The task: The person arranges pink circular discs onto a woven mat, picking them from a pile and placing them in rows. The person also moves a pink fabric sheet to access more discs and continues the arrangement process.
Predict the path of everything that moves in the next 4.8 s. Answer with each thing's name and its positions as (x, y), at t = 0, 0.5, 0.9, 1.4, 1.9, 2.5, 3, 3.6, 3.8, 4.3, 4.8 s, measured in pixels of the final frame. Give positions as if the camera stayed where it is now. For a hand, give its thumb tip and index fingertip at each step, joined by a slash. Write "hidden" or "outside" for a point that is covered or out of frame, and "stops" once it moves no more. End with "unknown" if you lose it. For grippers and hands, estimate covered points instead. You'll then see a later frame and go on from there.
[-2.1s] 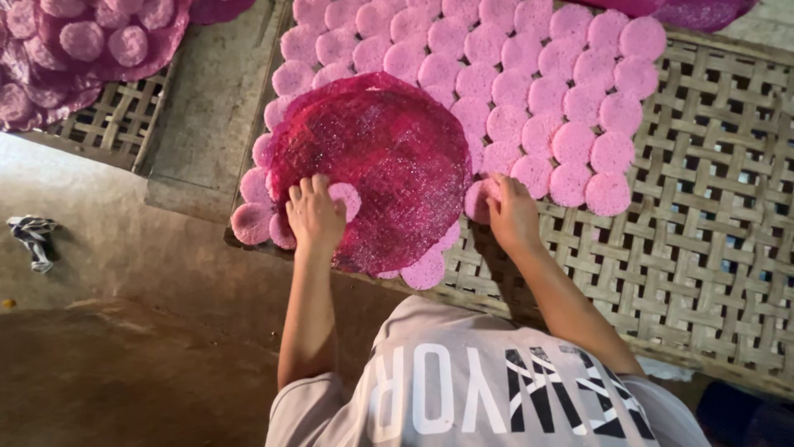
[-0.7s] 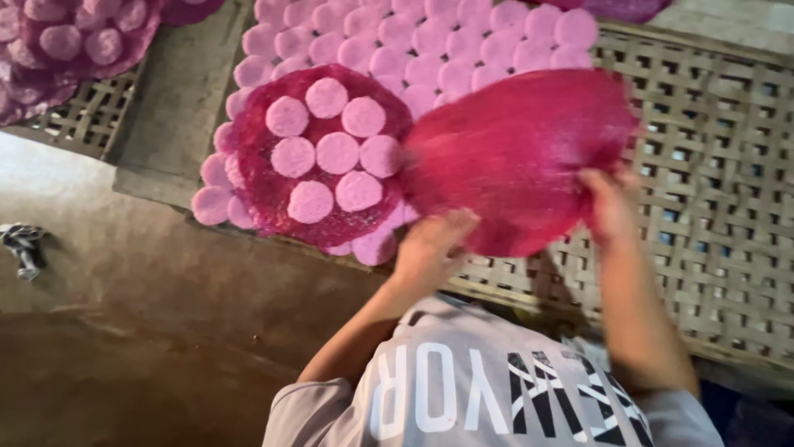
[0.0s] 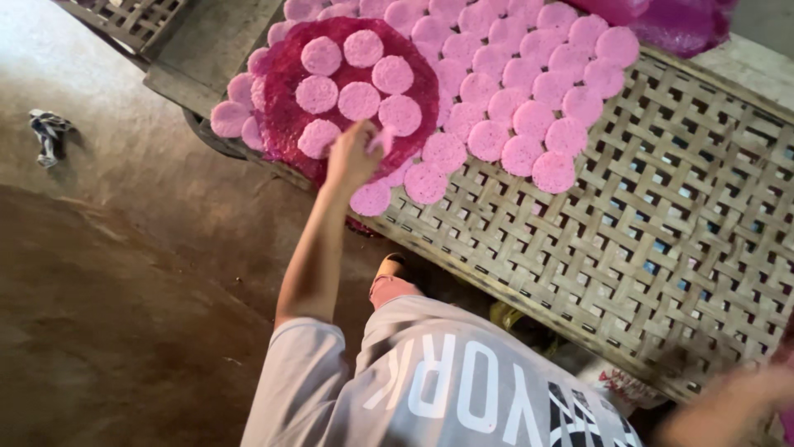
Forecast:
pink disc: (380, 140) (433, 230) (424, 230) stops
pink disc: (399, 115) (399, 115) (399, 115) (432, 132) (492, 189) stops
pink disc: (359, 101) (359, 101) (359, 101) (359, 101) (381, 119) (465, 216) (475, 219) stops
pink disc: (393, 75) (393, 75) (393, 75) (393, 75) (393, 75) (393, 75) (416, 92) (449, 259) (457, 252) stops
pink disc: (319, 138) (319, 138) (319, 138) (319, 138) (319, 138) (319, 138) (331, 144) (341, 150) (340, 153) (475, 217) (533, 202)
pink disc: (316, 94) (316, 94) (316, 94) (316, 94) (316, 94) (316, 94) (316, 94) (316, 94) (316, 94) (316, 94) (334, 107)
left hand: (380, 146)/(376, 138) (409, 215)/(402, 194) (392, 155)/(391, 137) (436, 150)/(431, 141) (374, 119)/(376, 96) (444, 147)/(448, 123) (412, 92)/(417, 68) (342, 156)/(327, 122) (333, 165)/(317, 139) (407, 192)/(405, 160) (328, 113)/(318, 99)

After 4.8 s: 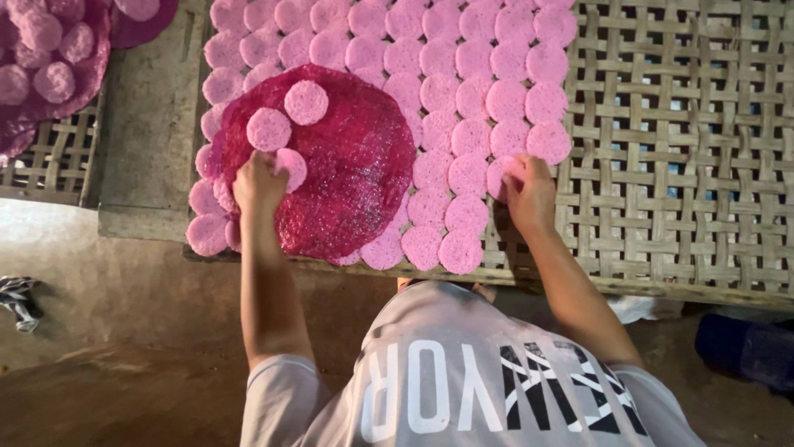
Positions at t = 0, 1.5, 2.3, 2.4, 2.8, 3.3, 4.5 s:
dark red mesh sheet: (314, 161) (314, 161) (314, 161) (314, 161) (314, 161) (364, 144) outside
pink disc: (287, 169) hidden (489, 208) stops
pink disc: (268, 129) (463, 175) (509, 244) stops
pink disc: (306, 102) (306, 102) (383, 93) (422, 120) (533, 178) (551, 136) (551, 136)
left hand: (286, 172)/(272, 163) (439, 199)/(438, 177) (383, 112)/(376, 99) (417, 142)/(417, 125) (419, 192)/(398, 152) (414, 185)/(424, 165) (344, 159)/(322, 142)
right hand: (506, 175)/(520, 156) (489, 180)/(472, 173) (503, 207)/(500, 192) (505, 195)/(494, 183) (542, 185)/(545, 169) (532, 167)/(532, 144) outside

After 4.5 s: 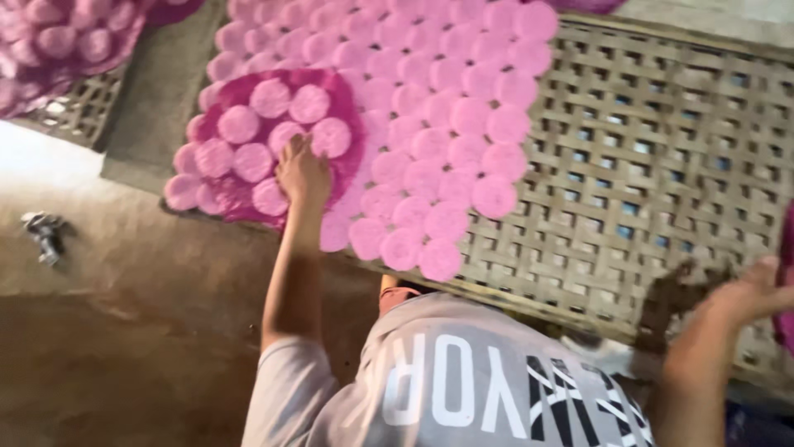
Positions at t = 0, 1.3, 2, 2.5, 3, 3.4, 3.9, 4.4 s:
dark red mesh sheet: (785, 279) hidden hidden hidden hidden hidden outside outside
magenta mesh sheet: (275, 147) (275, 147) (275, 147) (266, 161) (282, 169) (346, 162) (467, 188) (487, 181)
pink disc: (330, 137) (458, 229) (442, 213) (442, 213) hidden hidden hidden hidden
pink disc: hidden (300, 181) (468, 283) (481, 240) hidden hidden hidden hidden
pink disc: (215, 158) (215, 158) (215, 158) (215, 158) (229, 178) (285, 158) hidden hidden
pink disc: (270, 98) (270, 98) (270, 98) (270, 98) (287, 117) (354, 108) (458, 126) (468, 126)
pink disc: (310, 104) (310, 104) (310, 104) (310, 104) (323, 124) (386, 106) (499, 149) (511, 149)
pink disc: (238, 124) (238, 124) (238, 124) (238, 124) (256, 145) (321, 134) hidden hidden
pink disc: (288, 138) (288, 138) (288, 138) (288, 138) (311, 164) (369, 160) hidden hidden
pink disc: (253, 161) (253, 161) (253, 161) (253, 161) (271, 185) (327, 181) hidden hidden
pink disc: (270, 196) (270, 196) (270, 196) (270, 196) (294, 220) (341, 223) (421, 233) (431, 236)
left hand: (327, 155)/(309, 135) (289, 180)/(280, 167) (364, 176)/(350, 139) (206, 164)/(175, 152) (232, 168)/(220, 158) (280, 148)/(282, 142) (467, 166)/(461, 144) (491, 234)/(485, 192)
right hand: (767, 254)/outside (473, 237)/(488, 217) (477, 282)/(480, 268) (403, 186)/(406, 173) (360, 127)/(366, 124) (424, 118)/(434, 117) (490, 156)/(474, 157) (518, 165)/(516, 147)

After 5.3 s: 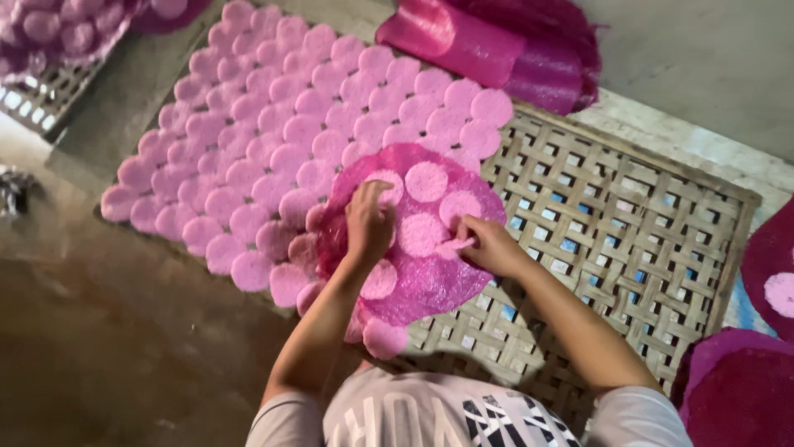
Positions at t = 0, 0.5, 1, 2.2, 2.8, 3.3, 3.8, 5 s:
magenta mesh sheet: (413, 233) (413, 233) (413, 233) (413, 233) (413, 233) (413, 233) (413, 233) (460, 272)
pink disc: (454, 246) (530, 124) (552, 133) stops
pink disc: (426, 181) (426, 181) (462, 175) (592, 149) stops
pink disc: (460, 209) (460, 209) (460, 209) (539, 240) (614, 165) (637, 165) stops
pink disc: (385, 187) (385, 187) (385, 187) (385, 187) (417, 209) (508, 214) (641, 183) (695, 178)
pink disc: (422, 233) (422, 233) (422, 233) (422, 233) (422, 233) (435, 253) (448, 273) (693, 200)
left hand: (387, 205)/(385, 187) (428, 190)/(417, 170) (468, 191)/(457, 170) (535, 249)/(519, 231) (404, 213)/(386, 193) (489, 233)/(476, 211) (432, 265)/(428, 248) (378, 241)/(367, 219)
right hand: (462, 248)/(464, 233) (535, 129)/(539, 119) (507, 161)/(499, 174) (533, 233)/(523, 232) (612, 161)/(622, 151) (511, 208)/(502, 200) (639, 180)/(648, 168) (685, 192)/(698, 180)

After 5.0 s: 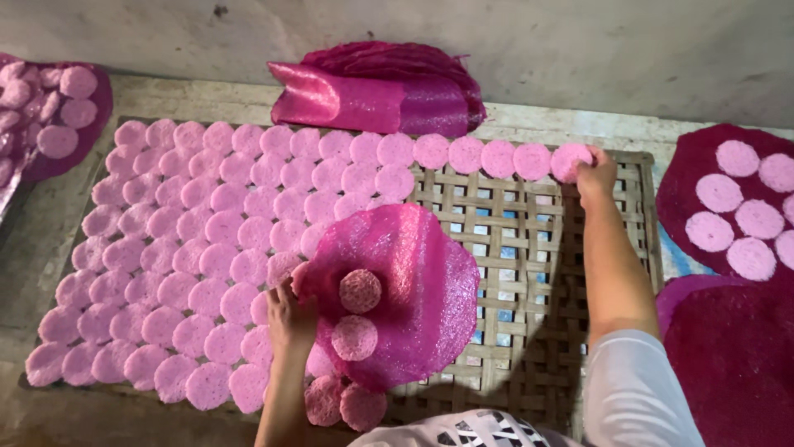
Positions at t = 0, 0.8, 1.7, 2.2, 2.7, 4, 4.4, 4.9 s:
magenta mesh sheet: (391, 296) (398, 264) (392, 244) (420, 230) (390, 256) (721, 346) (680, 361) hidden
pink disc: (360, 291) (380, 256) (586, 155) (561, 159) (561, 159) (561, 159) (561, 159) hidden
pink disc: (355, 338) (363, 301) (350, 279) (420, 244) (614, 156) (572, 162) (572, 162) hidden
left hand: (310, 291)/(294, 274) (332, 259)/(334, 247) (319, 280)/(313, 275) (386, 249)/(393, 250) (318, 281)/(321, 272) (338, 320)/(340, 295) (288, 360)/(287, 337) outside
right hand: (576, 156)/(581, 143) (434, 227)/(429, 220) (589, 156)/(594, 147) (437, 240)/(428, 239) (613, 159)/(617, 147) outside (648, 354)/(684, 365) (145, 359)/(140, 335)

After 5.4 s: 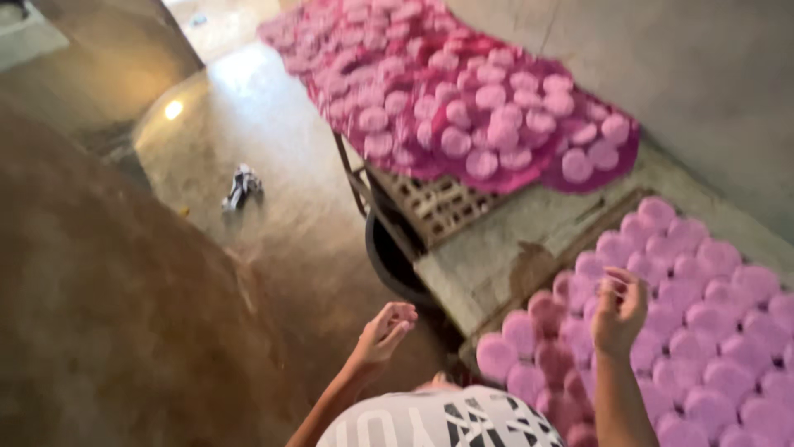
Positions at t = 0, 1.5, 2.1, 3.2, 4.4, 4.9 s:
magenta mesh sheet with discs: (509, 118) (482, 52) (486, 109) (565, 94) (602, 167) outside
left hand: (407, 319)/(412, 307) (396, 152)/(405, 146) (452, 121)/(447, 115) (540, 91)/(536, 95) (597, 117)/(599, 116) (713, 319)/(721, 318)
right hand: (606, 276)/(606, 267) (477, 144)/(475, 141) (543, 171)/(560, 174) (636, 138)/(648, 143) (703, 237)/(700, 240) outside

